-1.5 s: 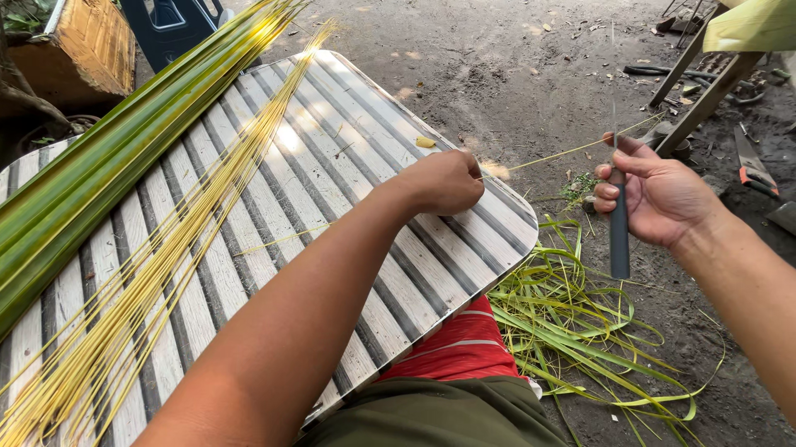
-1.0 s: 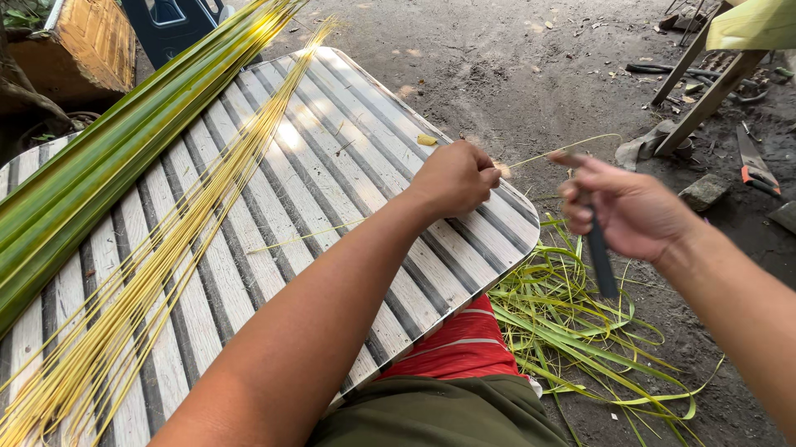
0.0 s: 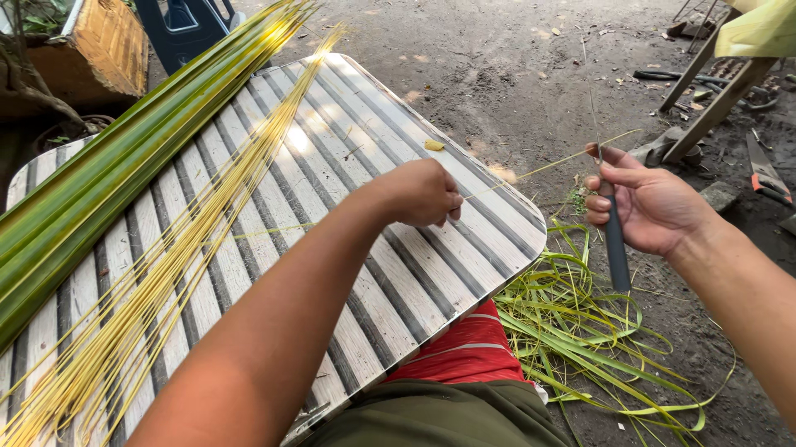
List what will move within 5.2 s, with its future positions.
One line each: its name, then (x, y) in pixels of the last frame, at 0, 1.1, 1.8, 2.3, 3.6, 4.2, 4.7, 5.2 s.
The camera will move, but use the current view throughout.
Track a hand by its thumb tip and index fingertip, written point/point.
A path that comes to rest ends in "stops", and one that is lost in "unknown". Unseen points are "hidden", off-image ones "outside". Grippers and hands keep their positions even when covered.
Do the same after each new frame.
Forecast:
kitchen knife with dark gray handle: (606, 180) (639, 181) (639, 186) (624, 183) (298, 200) (285, 196) (297, 194) (290, 204)
thin yellow palm midrib: (460, 199) (409, 126) (410, 114) (448, 136) hidden hidden hidden hidden
left hand: (464, 199)/(454, 218) (408, 119)/(410, 126) (408, 116)/(415, 127) (452, 133)/(452, 150) (188, 218)/(193, 212) (69, 241)/(74, 240) (67, 215)/(53, 202) (228, 126)/(220, 125)
right hand: (602, 163)/(590, 150) (640, 180)/(634, 174) (618, 183)/(595, 199) (594, 183)/(586, 194) (321, 184)/(339, 162) (302, 178)/(329, 160) (305, 183)/(333, 163) (275, 133)/(277, 161)

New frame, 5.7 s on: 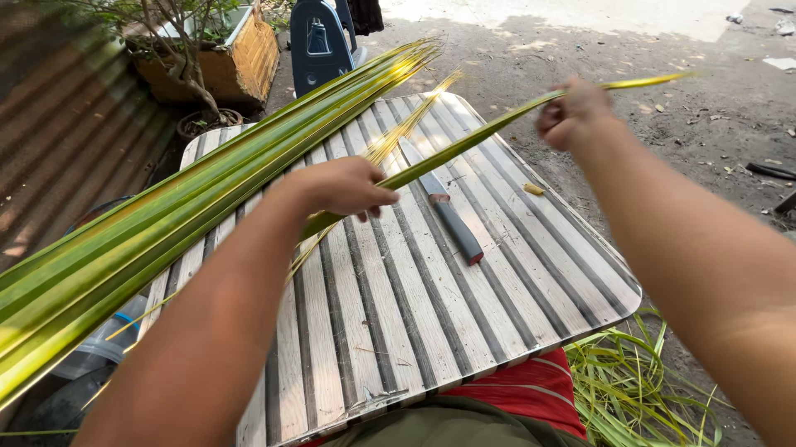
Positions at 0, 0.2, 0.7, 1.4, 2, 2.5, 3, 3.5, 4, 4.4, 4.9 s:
long green palm leaflet: (404, 178) (422, 165) (520, 121) (574, 97) (573, 96) (586, 95) (581, 93) (658, 114) (656, 128) (666, 158) (716, 160)
left hand: (397, 198)/(383, 203) (391, 186)/(381, 205) (468, 197)/(453, 183) (521, 176)/(518, 194) (527, 169)/(517, 181) (517, 166)/(511, 169) (517, 162)/(481, 132) (521, 179)/(530, 175) (527, 182)/(533, 189) (531, 186)/(533, 192) (536, 196)/(537, 201)
right hand: (563, 91)/(562, 94) (597, 79)/(586, 97) (500, 121)/(502, 136) (540, 139)/(536, 161) (537, 159)/(534, 177) (525, 171)/(522, 189) (530, 172)/(524, 176) (549, 169)/(553, 169) (567, 158)/(571, 165) (624, 153)/(631, 162) (645, 181)/(657, 183)

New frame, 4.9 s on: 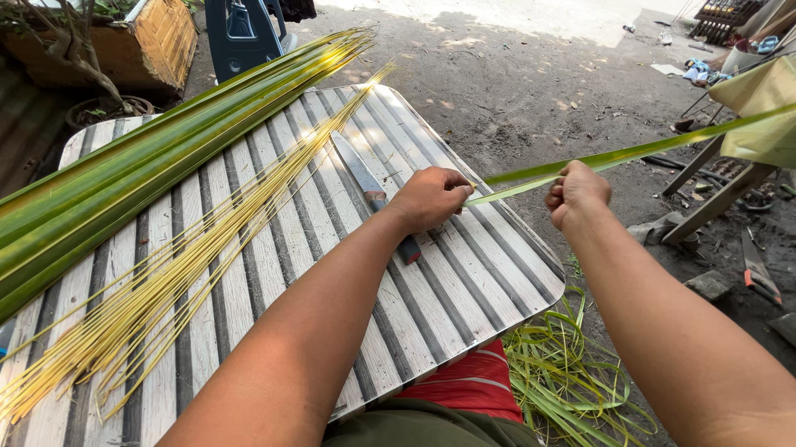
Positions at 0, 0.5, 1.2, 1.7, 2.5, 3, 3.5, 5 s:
long green palm leaflet: (622, 154) (579, 190) (537, 157) (516, 163) (444, 150) (462, 162) (348, 138) (403, 152)
left hand: (468, 192)/(469, 196) (463, 187)/(464, 188) (447, 159)/(436, 164) (469, 154)/(461, 154) (440, 141)/(422, 143) (458, 158)/(455, 157) (336, 130)/(332, 129) (478, 159)/(473, 169)
right hand: (564, 173)/(574, 175) (538, 181)/(543, 187) (514, 158)/(512, 159) (510, 160)/(506, 163) (514, 163)/(511, 158) (512, 163)/(507, 164) stops

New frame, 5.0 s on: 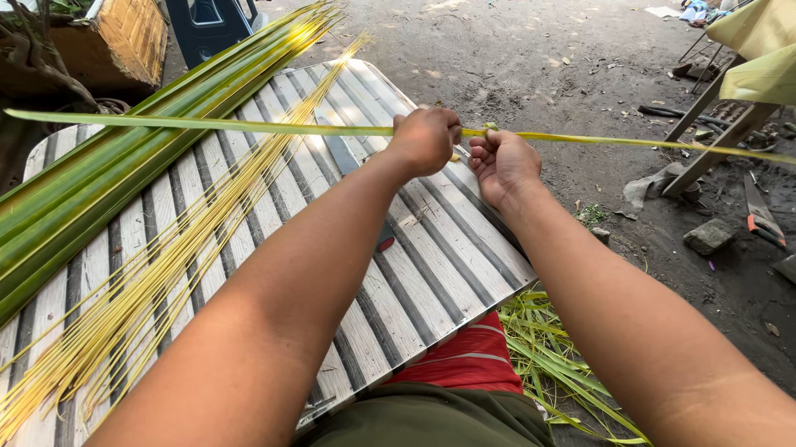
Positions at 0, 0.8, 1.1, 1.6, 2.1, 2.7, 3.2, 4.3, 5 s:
long green palm leaflet: (379, 130) (232, 113) (204, 92) (216, 90) (379, 134) (350, 143) (335, 159) (465, 121) (503, 94)
left hand: (458, 130)/(454, 141) (263, 114)/(275, 113) (222, 99)/(210, 95) (267, 85)/(283, 86) (413, 132)/(415, 134) (425, 131)/(423, 133) (387, 139)/(396, 133) (441, 141)/(445, 137) (438, 144)/(439, 148)
right hand: (492, 133)/(485, 134) (503, 136)/(505, 132) (514, 142)/(513, 137) (499, 127)/(492, 131) (504, 126)/(496, 136) (456, 124)/(450, 141) (465, 127)/(463, 135) (454, 125)/(453, 131) (460, 124)/(464, 128)

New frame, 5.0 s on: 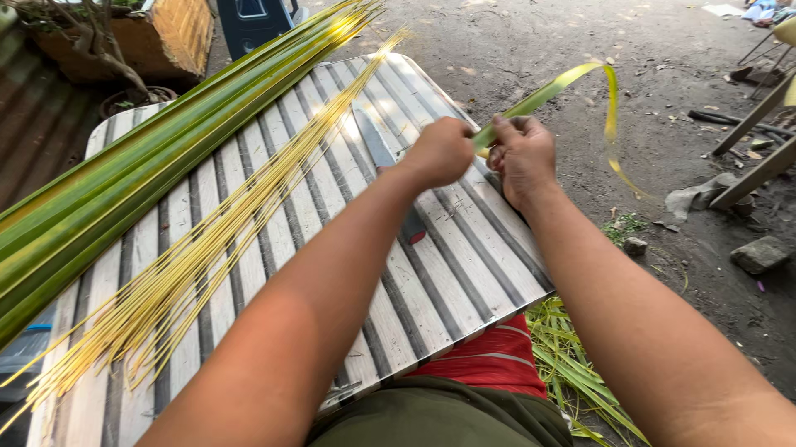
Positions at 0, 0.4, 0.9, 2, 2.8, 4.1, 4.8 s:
long green palm leaflet: (547, 91) (574, 124) (560, 184) (570, 192) (593, 160) (542, 71) (602, 67)
left hand: (476, 139)/(476, 144) (478, 138)/(475, 136) (482, 126)/(484, 121) (473, 129)/(469, 130) (478, 136)/(476, 115) (485, 140)/(494, 141) (497, 137)/(501, 140)
right hand: (499, 120)/(503, 125) (525, 125)/(544, 120) (488, 125)/(486, 117) (480, 130)/(480, 131) (488, 130)/(488, 128) (501, 121)/(496, 121) (508, 128)/(506, 122)

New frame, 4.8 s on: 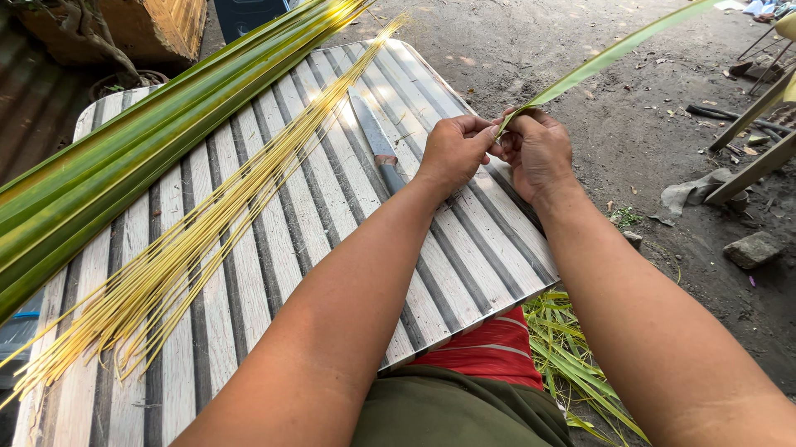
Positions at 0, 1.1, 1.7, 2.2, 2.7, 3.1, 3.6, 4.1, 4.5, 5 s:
long green palm leaflet: (609, 55) (610, 69) (594, 115) (565, 112) (545, 111) (522, 108) (508, 110) (504, 109) (515, 103) (513, 98)
left hand: (499, 126)/(503, 129) (500, 126)/(498, 130) (488, 110)/(486, 128) (493, 110)/(498, 112) (497, 112)/(501, 109) (472, 95)/(475, 108) (490, 107)/(493, 107) (491, 112)/(494, 111) (480, 103)/(484, 108) (502, 96)/(507, 107)
right hand: (511, 118)/(508, 111) (510, 114)/(507, 115) (538, 102)/(533, 112) (535, 105)/(525, 113) (519, 105)/(513, 112) (534, 100)/(525, 108) (509, 110)/(504, 111) (515, 108)/(511, 110) (525, 101)/(521, 99) (520, 97)/(515, 101)

